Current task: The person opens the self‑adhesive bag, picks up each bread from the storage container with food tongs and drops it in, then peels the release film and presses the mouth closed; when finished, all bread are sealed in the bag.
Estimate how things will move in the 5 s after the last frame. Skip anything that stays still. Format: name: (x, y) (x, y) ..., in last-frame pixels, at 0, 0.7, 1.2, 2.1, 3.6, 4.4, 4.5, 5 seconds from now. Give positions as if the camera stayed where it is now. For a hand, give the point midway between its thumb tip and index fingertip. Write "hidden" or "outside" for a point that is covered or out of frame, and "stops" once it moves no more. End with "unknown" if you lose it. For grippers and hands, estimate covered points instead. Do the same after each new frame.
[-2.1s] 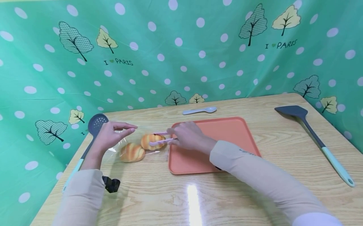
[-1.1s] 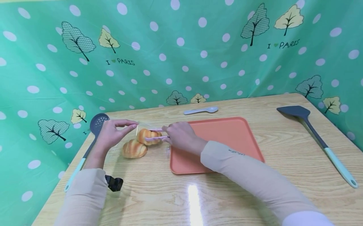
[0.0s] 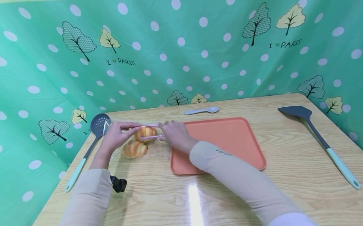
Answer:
pink-tipped food tongs: (160, 132) (167, 129) (182, 127) (241, 119) (290, 141) (285, 141) (285, 141) (281, 143)
right hand: (156, 133) (164, 130) (178, 127) (225, 118) (278, 141) (275, 137) (275, 135) (267, 125)

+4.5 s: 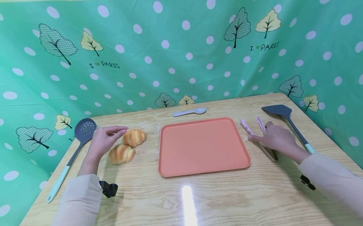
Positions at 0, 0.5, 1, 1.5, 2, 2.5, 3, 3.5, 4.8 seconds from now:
left hand: (123, 130) (122, 131) (121, 130) (120, 129) (120, 129) (120, 129) (121, 129) (121, 128) (134, 123)
right hand: (258, 133) (250, 124) (226, 127) (202, 129) (176, 134) (157, 146) (146, 150) (144, 155) (137, 165)

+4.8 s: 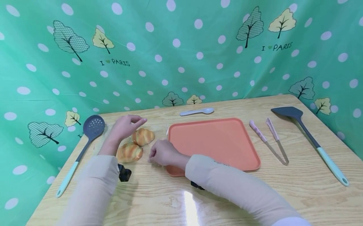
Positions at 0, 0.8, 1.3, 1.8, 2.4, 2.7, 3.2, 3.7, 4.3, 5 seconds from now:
striped bread roll: (143, 137) (148, 137) (146, 137) (138, 136) (132, 131) (130, 129) (128, 127) (124, 135) (127, 139) (128, 141)
striped bread roll: (130, 153) (136, 147) (139, 144) (135, 151) (137, 151) (143, 145) (147, 136) (147, 136) (149, 137) (150, 140)
clear self-adhesive plastic bag: (136, 144) (143, 144) (142, 144) (134, 143) (131, 140) (133, 135) (136, 132) (134, 124) (135, 127) (136, 128)
left hand: (143, 121) (156, 126) (153, 129) (144, 121) (130, 112) (121, 109) (110, 108) (101, 110) (98, 116) (100, 118)
right hand: (146, 163) (149, 165) (149, 164) (146, 154) (149, 142) (153, 131) (153, 119) (147, 112) (151, 108) (156, 113)

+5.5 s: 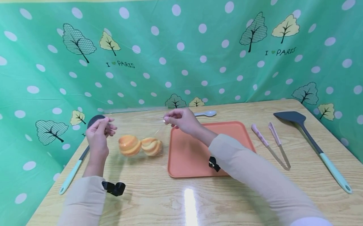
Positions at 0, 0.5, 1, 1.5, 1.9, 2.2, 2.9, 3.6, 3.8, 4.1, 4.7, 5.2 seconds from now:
striped bread roll: (129, 145) (131, 144) (133, 143) (139, 145) (140, 145) (141, 145) (142, 144) (142, 143) (143, 144) (141, 144) (136, 144) (134, 144)
striped bread roll: (151, 146) (153, 144) (155, 146) (158, 147) (159, 146) (160, 147) (161, 147) (160, 146) (161, 146) (160, 146) (156, 146) (155, 145)
clear self-adhesive plastic bag: (139, 132) (140, 131) (142, 132) (147, 134) (148, 135) (148, 135) (149, 134) (150, 133) (150, 133) (149, 131) (145, 131) (143, 131)
thin clear release film strip: hidden hidden hidden hidden hidden hidden hidden hidden (143, 103) (142, 103) (158, 106) (166, 106)
left hand: (107, 119) (110, 114) (117, 112) (128, 111) (133, 112) (137, 113) (140, 114) (139, 112) (137, 112) (131, 110) (119, 111) (113, 112)
right hand: (161, 119) (162, 116) (135, 109) (127, 109) (133, 112) (137, 111) (140, 107) (140, 105) (143, 103) (145, 100) (163, 101) (178, 102)

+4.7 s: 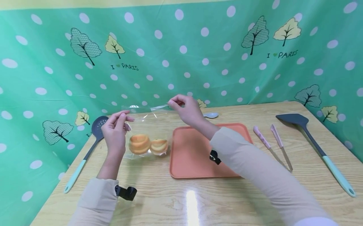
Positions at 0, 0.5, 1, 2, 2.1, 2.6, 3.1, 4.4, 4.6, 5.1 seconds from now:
thin clear release film strip: (161, 107) (169, 108) (180, 109) (217, 102) (224, 100) (204, 123) (199, 147) (182, 194) (187, 192) (191, 193)
left hand: (123, 112) (117, 113) (114, 115) (112, 116) (112, 117) (113, 115) stops
right hand: (165, 103) (181, 103) (197, 106) (234, 93) (237, 92) (209, 111) (201, 134) (174, 184) (177, 186) (186, 192)

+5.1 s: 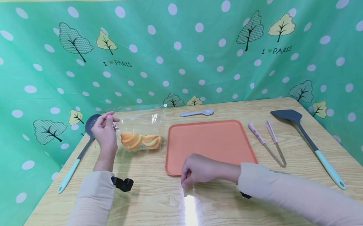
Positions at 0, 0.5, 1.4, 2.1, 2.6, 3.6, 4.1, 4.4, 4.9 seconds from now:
clear self-adhesive plastic bag: (141, 128) (141, 128) (141, 129) (141, 128) (134, 128) (138, 132) (138, 133) stops
left hand: (108, 113) (108, 112) (108, 113) (109, 111) (97, 109) (104, 118) (103, 118) (103, 118) (101, 121)
right hand: (181, 190) (178, 187) (170, 129) (160, 117) (157, 117) (160, 118) stops

